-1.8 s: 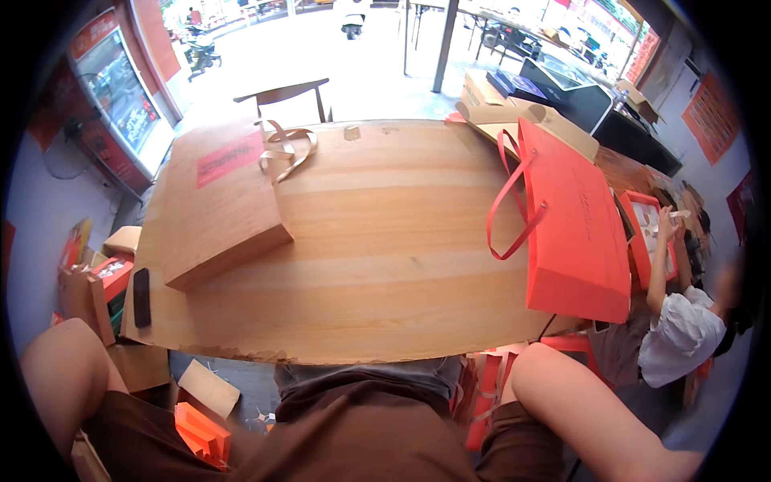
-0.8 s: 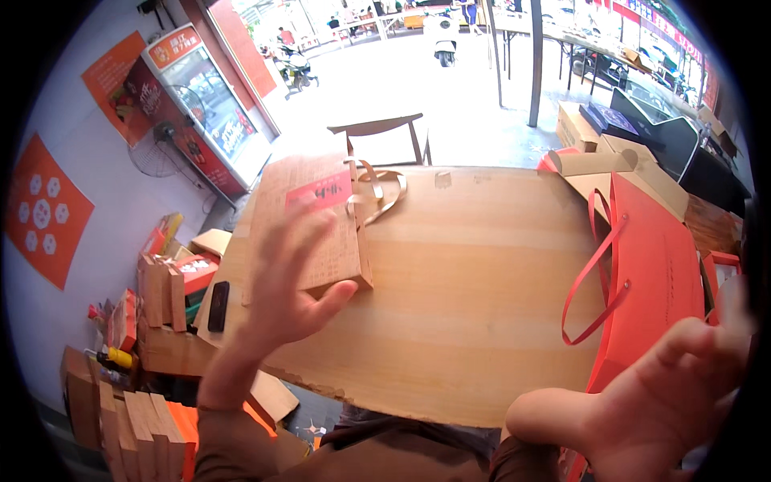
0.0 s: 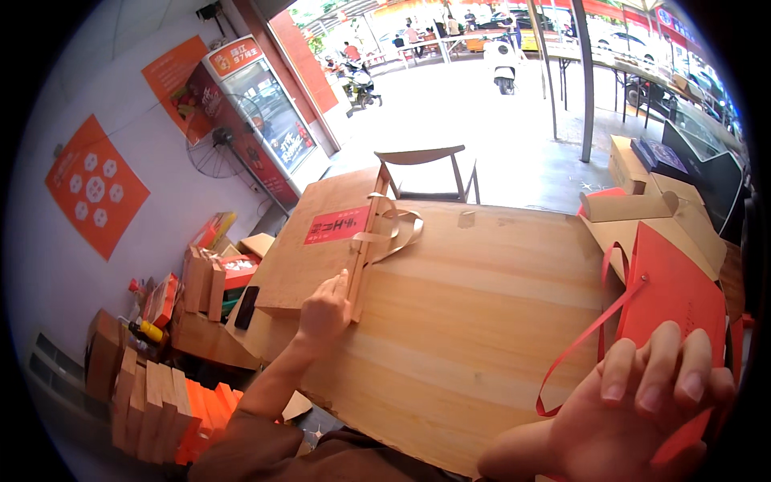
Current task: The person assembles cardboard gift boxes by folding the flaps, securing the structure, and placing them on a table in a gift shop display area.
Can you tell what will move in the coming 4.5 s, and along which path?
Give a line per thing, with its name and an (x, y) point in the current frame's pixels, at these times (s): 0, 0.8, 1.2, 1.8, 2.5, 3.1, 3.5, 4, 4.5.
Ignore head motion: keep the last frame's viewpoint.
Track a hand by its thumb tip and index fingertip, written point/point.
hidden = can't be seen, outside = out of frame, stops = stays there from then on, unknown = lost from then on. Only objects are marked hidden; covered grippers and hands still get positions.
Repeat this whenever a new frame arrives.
brown paper gift bag: (319, 243) (313, 242) (304, 264) (304, 264) (304, 264) (304, 264) (304, 264) (304, 264) (307, 277)
red paper gift bag: (675, 295) (675, 295) (675, 295) (638, 391) (629, 400) (592, 416) stops
left hand: (345, 299)/(347, 277) (334, 311)/(330, 286) (333, 355)/(333, 320) (338, 391)/(343, 369) (335, 395)/(338, 376) (340, 401)/(342, 382) (336, 399)/(334, 382) (354, 325)/(353, 301) (367, 279)/(362, 279)

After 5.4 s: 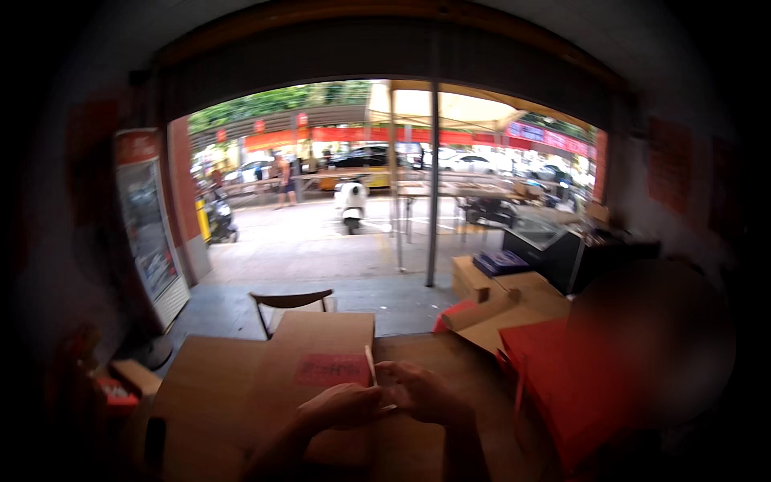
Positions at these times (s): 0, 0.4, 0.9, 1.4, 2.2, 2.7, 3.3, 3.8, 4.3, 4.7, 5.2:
brown paper gift bag: (316, 374) (330, 360) (318, 375) (320, 378) (299, 382) (291, 385) (293, 398) (283, 383) (199, 374) (118, 359) (222, 340)
brown gift box with red diamond label: hidden hidden hidden hidden hidden hidden hidden hidden (333, 371) (324, 376) (251, 395)
left hand: (369, 407)/(365, 406) (328, 396)/(339, 386) (313, 393)/(322, 386) (317, 395)/(327, 390) (312, 396)/(318, 390) (321, 407)/(322, 367) (237, 405)/(238, 391) (222, 408)/(238, 400) (132, 398)/(147, 392) (105, 413)/(118, 408) (170, 408)/(183, 391)
right hand: (376, 393)/(371, 367) (359, 404)/(355, 384) (340, 404)/(342, 398) (338, 406)/(338, 404) (344, 410)/(337, 395) (347, 403)/(340, 378) (352, 388)/(337, 377) (345, 380)/(339, 361) (382, 364)/(378, 342) (358, 371)/(366, 360) (316, 383)/(309, 369)

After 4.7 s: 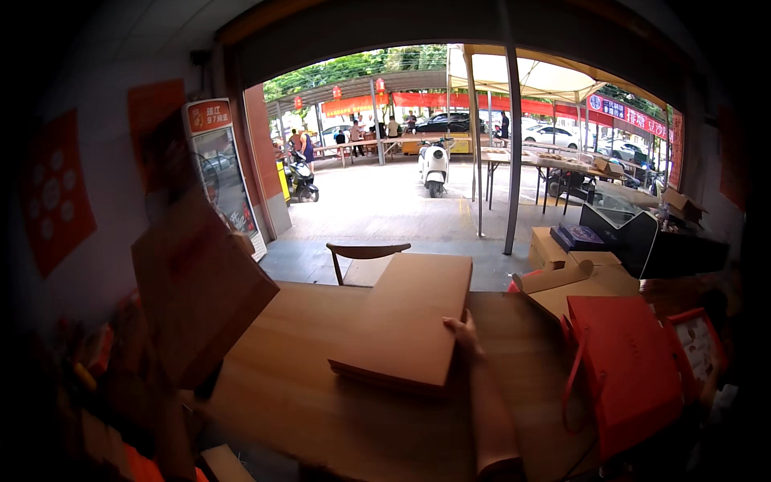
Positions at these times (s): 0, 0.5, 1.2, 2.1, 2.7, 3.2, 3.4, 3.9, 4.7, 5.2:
brown paper gift bag: (202, 289) (312, 272) (444, 268) (444, 265) (448, 268) (461, 261) (482, 272) (481, 269) (448, 263) (444, 258)
brown gift box with red diamond label: (410, 319) (332, 329) (332, 329) (332, 329) (338, 332) (340, 337) (366, 334) (339, 323) (346, 337) (349, 319)
left hand: (177, 335)/(193, 332) (246, 330)/(264, 317) (268, 348)/(252, 343) (232, 375)/(209, 360) (279, 352)/(273, 352) (289, 368)/(278, 368) (298, 374)/(291, 376) (291, 376)/(288, 368) (300, 384)/(298, 381) (287, 364)/(293, 363)
right hand: (444, 317)/(453, 309) (400, 316)/(396, 305) (470, 291)/(502, 281) (490, 293)/(502, 285) (496, 292)/(505, 286) (498, 289)/(523, 281) (503, 298)/(535, 286) (459, 301)/(501, 284) (424, 324)/(465, 299) (421, 323)/(458, 297)

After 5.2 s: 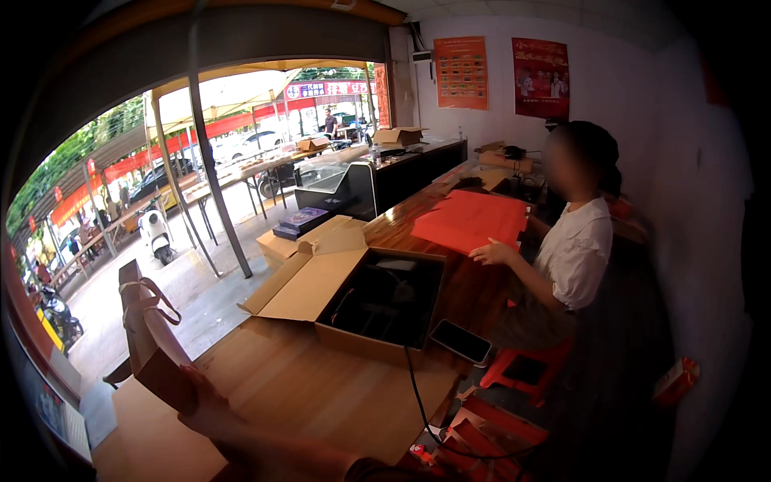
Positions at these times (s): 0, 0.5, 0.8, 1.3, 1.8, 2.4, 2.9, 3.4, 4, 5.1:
brown paper gift bag: (154, 337) (143, 355) (177, 346) (186, 339) (163, 364) (168, 388) (181, 378) (181, 378) (190, 375) (206, 373)
brown gift box with red diamond label: (151, 440) (132, 457) (119, 469) (113, 472) stops
right hand: (185, 406)/(187, 363) (176, 397)/(185, 362) (206, 374)/(224, 332) (225, 357)/(242, 313) (230, 376)/(220, 326) (238, 362)/(213, 326) (249, 363)/(224, 331) (208, 418)/(203, 405) (239, 413)/(239, 404) (234, 404)/(223, 381)

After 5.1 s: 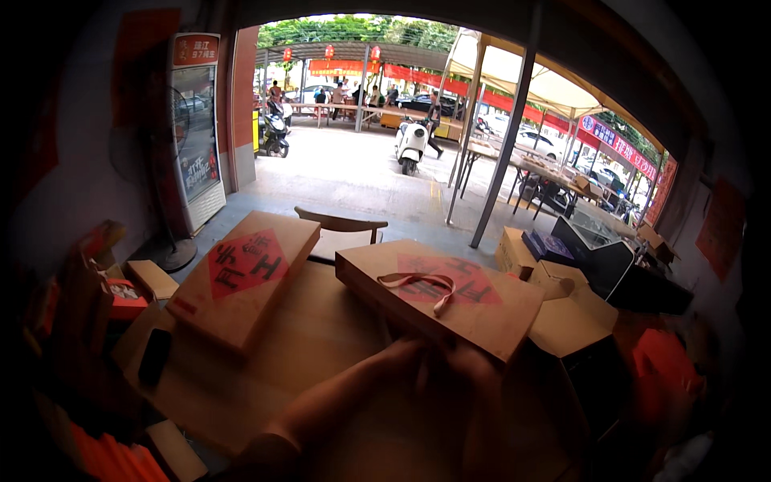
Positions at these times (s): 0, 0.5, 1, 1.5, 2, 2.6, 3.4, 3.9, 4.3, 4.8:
brown paper gift bag: (440, 295) (440, 299) (439, 299) (436, 299) (439, 294) (449, 298) (441, 299) (448, 310) (426, 306) (428, 304)
beige ribbon handle: hidden (415, 380) (414, 380) (410, 381) (393, 375) hidden hidden (385, 385) (372, 377) (370, 375)
left hand: (431, 343)/(441, 342) (428, 345)/(438, 341) (428, 353)/(438, 345) (427, 360)/(434, 360) (426, 361)/(417, 360) (366, 294)/(376, 295) (365, 314)/(376, 310) (378, 331)/(389, 325) stops
right hand: (439, 338)/(449, 314) (431, 334)/(445, 316) (440, 334)/(445, 325) (428, 341)/(434, 323) (439, 352)/(428, 324) (435, 351)/(424, 326) (375, 317)/(370, 314) (385, 322)/(385, 321) (377, 321)/(376, 315) (383, 320)/(384, 318)

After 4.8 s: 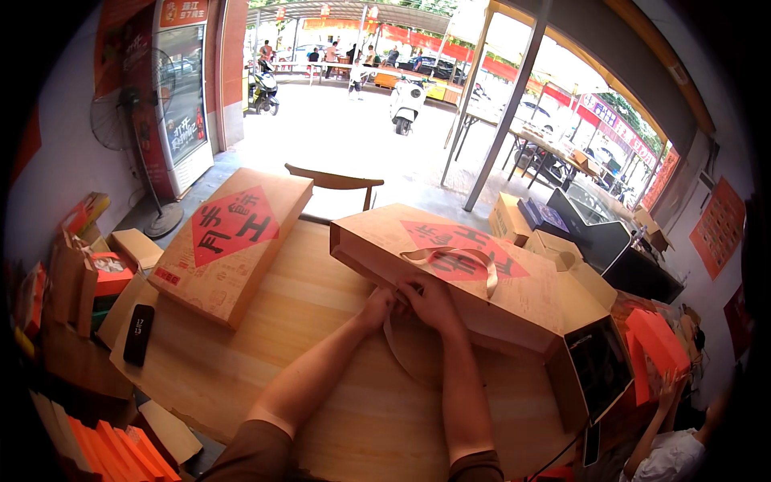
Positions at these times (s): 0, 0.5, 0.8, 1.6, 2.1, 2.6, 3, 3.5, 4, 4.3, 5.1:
brown paper gift bag: (448, 269) (452, 273) (453, 270) (460, 270) (441, 272) (440, 272) (446, 273) (445, 282) (451, 283) (459, 283) (444, 288)
beige ribbon handle: (395, 347) (397, 350) (402, 370) (404, 376) (407, 420) stops
left hand: (395, 297)/(409, 293) (398, 305)/(407, 300) (395, 309)/(404, 306) (404, 337)/(404, 333) (400, 303)/(398, 286) (388, 299)/(387, 293) (398, 259)/(401, 261) (402, 262)/(402, 259) (405, 268)/(418, 233) (405, 282)/(415, 271) (393, 272)/(402, 260)
right hand: (402, 285)/(402, 283) (404, 291)/(405, 291) (405, 301)/(405, 298) (421, 317)/(411, 293) (391, 327)/(383, 312) (401, 309)/(401, 298) (431, 279)/(423, 271) (403, 284)/(392, 270) (407, 284)/(394, 270) (426, 281)/(413, 272) (409, 280)/(414, 273)

